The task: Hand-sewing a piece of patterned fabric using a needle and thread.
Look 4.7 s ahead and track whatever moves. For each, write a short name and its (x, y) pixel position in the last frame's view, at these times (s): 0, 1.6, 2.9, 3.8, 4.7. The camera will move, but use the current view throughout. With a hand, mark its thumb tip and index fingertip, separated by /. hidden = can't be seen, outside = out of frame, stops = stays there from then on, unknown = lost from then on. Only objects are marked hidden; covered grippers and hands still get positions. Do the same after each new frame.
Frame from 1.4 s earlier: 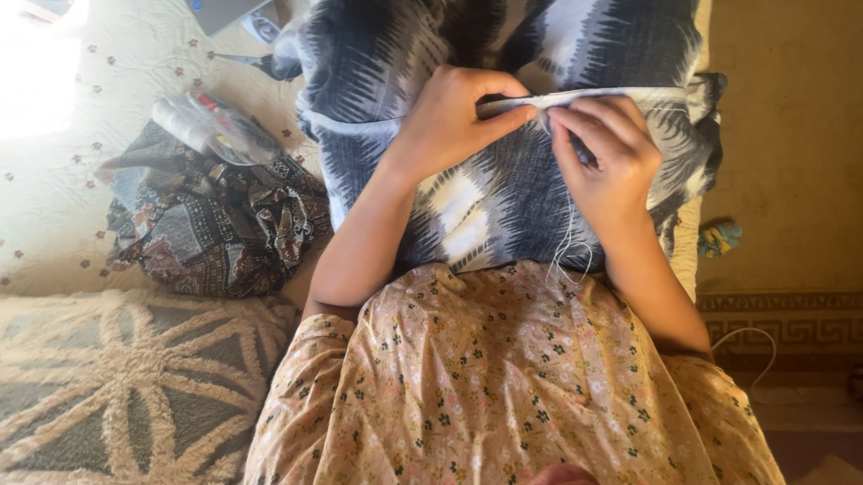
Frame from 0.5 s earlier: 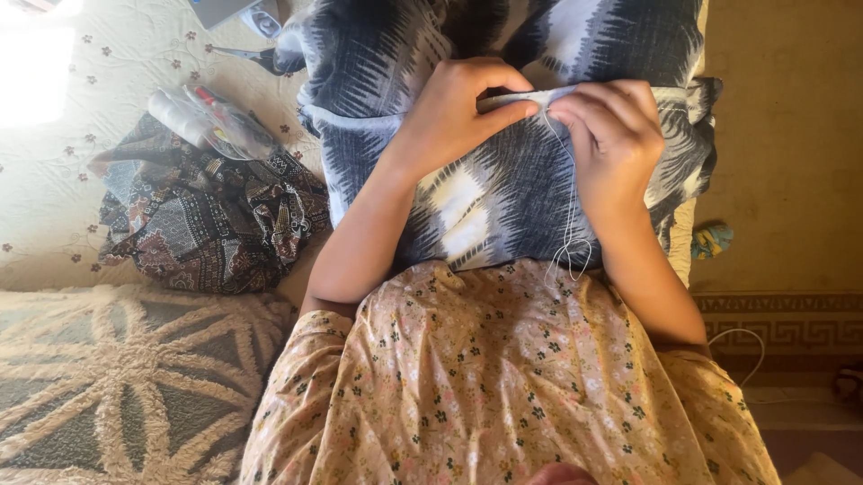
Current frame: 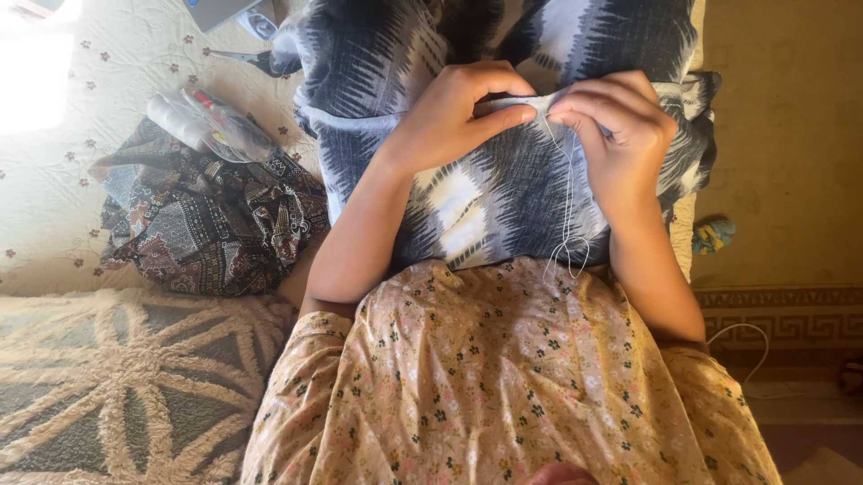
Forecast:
sewing needle with white thread: (546, 112) (552, 114) (823, 288) (524, 272) (641, 106)
right hand: (553, 99)/(552, 109) (556, 109)/(559, 110) outside/(813, 204) (524, 287)/(539, 294) (642, 97)/(656, 99)

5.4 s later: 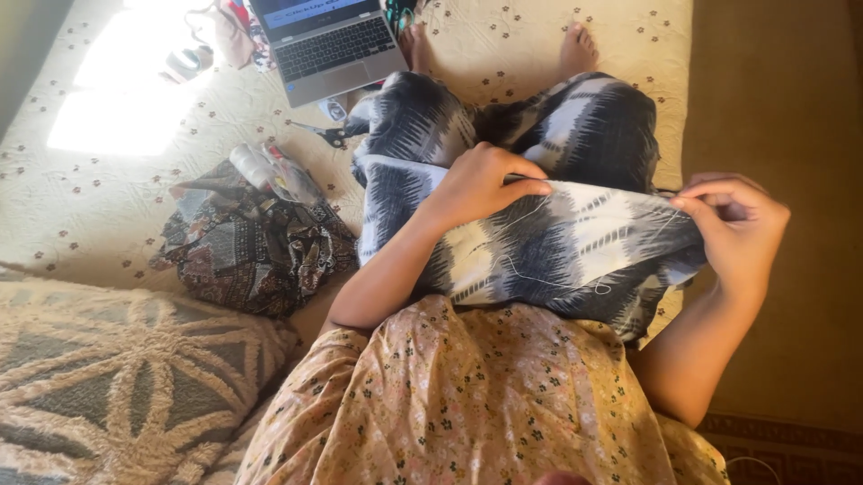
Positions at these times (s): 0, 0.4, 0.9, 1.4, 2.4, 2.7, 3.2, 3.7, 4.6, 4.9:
navy and white patterned fabric: (529, 242) (531, 234) (522, 223) stops
sewing needle with white thread: (672, 201) (675, 161) (561, 186) (560, 180) (557, 176) (557, 177) (560, 181) (559, 186) (559, 185) (547, 182)
left hand: (551, 190)/(548, 187) (556, 171)/(551, 172) (550, 172)/(550, 171) (550, 168)/(549, 170) (549, 170)/(548, 172) (551, 171)/(546, 169) (551, 174)/(554, 181) stops
right hand: (671, 193)/(683, 198) (680, 150)/(679, 156) (560, 187)/(566, 178) (566, 177)/(563, 173) (562, 174)/(561, 169) (563, 173)/(564, 168) (568, 174)/(562, 179) (564, 181)/(561, 185) (562, 176)/(565, 180) (546, 178)/(553, 172)

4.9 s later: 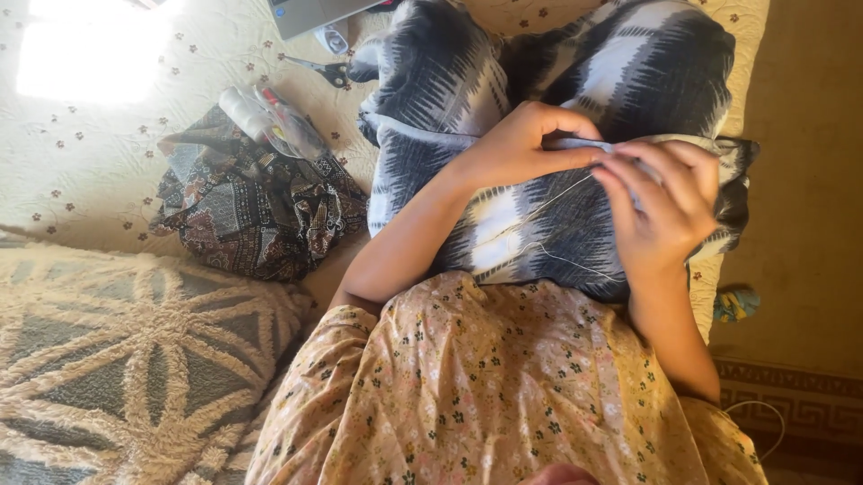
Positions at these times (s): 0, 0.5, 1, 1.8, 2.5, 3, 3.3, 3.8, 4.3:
sewing needle with white thread: (597, 163) (642, 203) (601, 242) (540, 303) (527, 332) (613, 178) (596, 153) stops
left hand: (602, 158)/(604, 161) (598, 147)/(594, 156) (593, 145)/(592, 153) (592, 145)/(589, 154) (587, 139)/(591, 146) (588, 146)/(590, 141) (589, 148)/(588, 148) stops
right hand: (597, 158)/(606, 149) (722, 184)/(701, 200) unknown

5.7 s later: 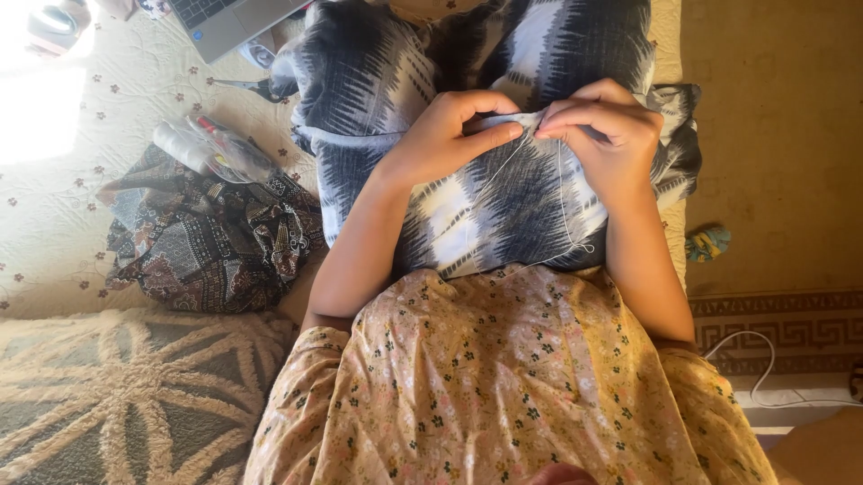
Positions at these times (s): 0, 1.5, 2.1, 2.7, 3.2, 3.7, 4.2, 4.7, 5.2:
navy and white patterned fabric: (502, 191) (498, 194) (499, 193) (495, 193) (498, 192) (494, 192) (498, 194) (505, 191) (519, 195)
sewing needle with white thread: (534, 131) (531, 126) (516, 132) (522, 146) (526, 156) (522, 246) (609, 123) (633, 117) (676, 101)
left hand: (520, 129)/(528, 129) (520, 128)/(524, 134) (520, 129)/(523, 129) (511, 123)/(515, 124) (512, 126)/(517, 128) (510, 129)/(515, 128) (512, 129)/(517, 132) (514, 127)/(513, 115) (536, 131)/(534, 126)
right hand: (535, 120)/(540, 126) (534, 123)/(537, 120) (514, 126)/(515, 135) unknown

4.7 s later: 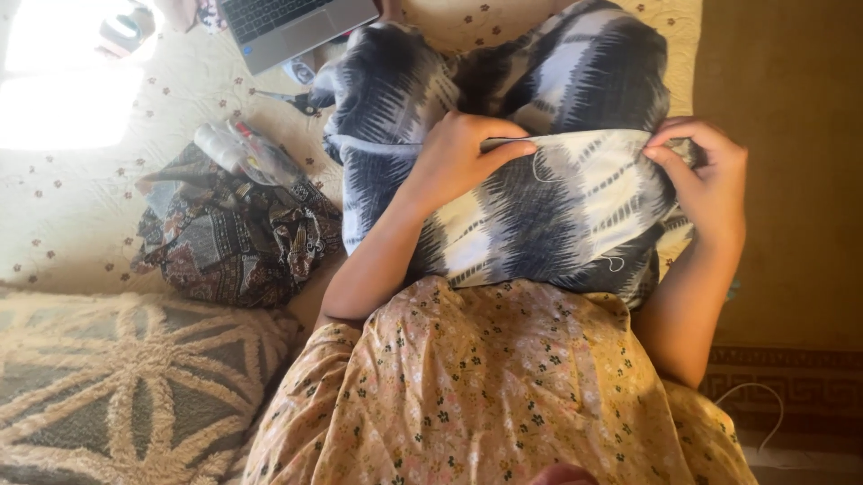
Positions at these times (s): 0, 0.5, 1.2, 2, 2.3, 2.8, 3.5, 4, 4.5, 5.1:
navy and white patterned fabric: (519, 209) (532, 213) (503, 197) (500, 193) (503, 191) (513, 186) (514, 186) (513, 188) (516, 190) (518, 193)
sewing needle with white thread: (645, 150) (686, 137) (693, 364) (653, 172) (550, 134) (553, 129) (550, 124) (552, 129) stops
left hand: (532, 148)/(532, 138) (553, 152)/(551, 149) (535, 133)/(535, 129) (534, 119)/(535, 108) (534, 124)/(534, 122) (537, 123)/(529, 129) (537, 123)/(532, 126) (539, 126)/(543, 123) stops
right hand: (647, 143)/(653, 146) (687, 127)/(692, 135) (777, 352)/(804, 371) (665, 169)/(685, 175) (556, 132)/(555, 127) (559, 132)/(557, 125) (553, 122)/(557, 116) (562, 116)/(556, 121) (562, 117)/(556, 126) (554, 124)/(555, 127)

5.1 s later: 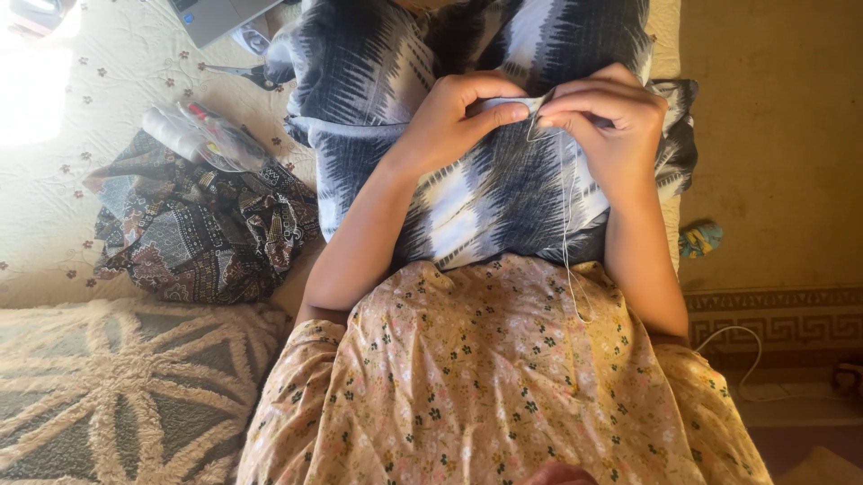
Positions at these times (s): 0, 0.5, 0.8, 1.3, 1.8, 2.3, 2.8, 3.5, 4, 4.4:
sewing needle with white thread: (537, 115) (546, 108) (535, 110) (524, 138) (773, 212) (519, 153) (515, 225) (507, 295) (546, 140) (531, 112)
left hand: (529, 110)/(536, 106) (528, 110)/(535, 109) (527, 110)/(535, 108) (527, 112)/(529, 108) (522, 111)/(523, 106) (524, 113)/(523, 120) (521, 112)/(523, 112) (521, 108)/(522, 108) (518, 106)/(518, 104) (519, 109)/(514, 114)
right hand: (541, 103)/(543, 107) (548, 100)/(552, 106) (531, 110)/(537, 105) (536, 131)/(533, 134) (834, 174)/(801, 187) (518, 148)/(528, 145) (518, 234)/(522, 234) (516, 303)/(516, 296) (554, 144)/(560, 140) (535, 109)/(537, 108)

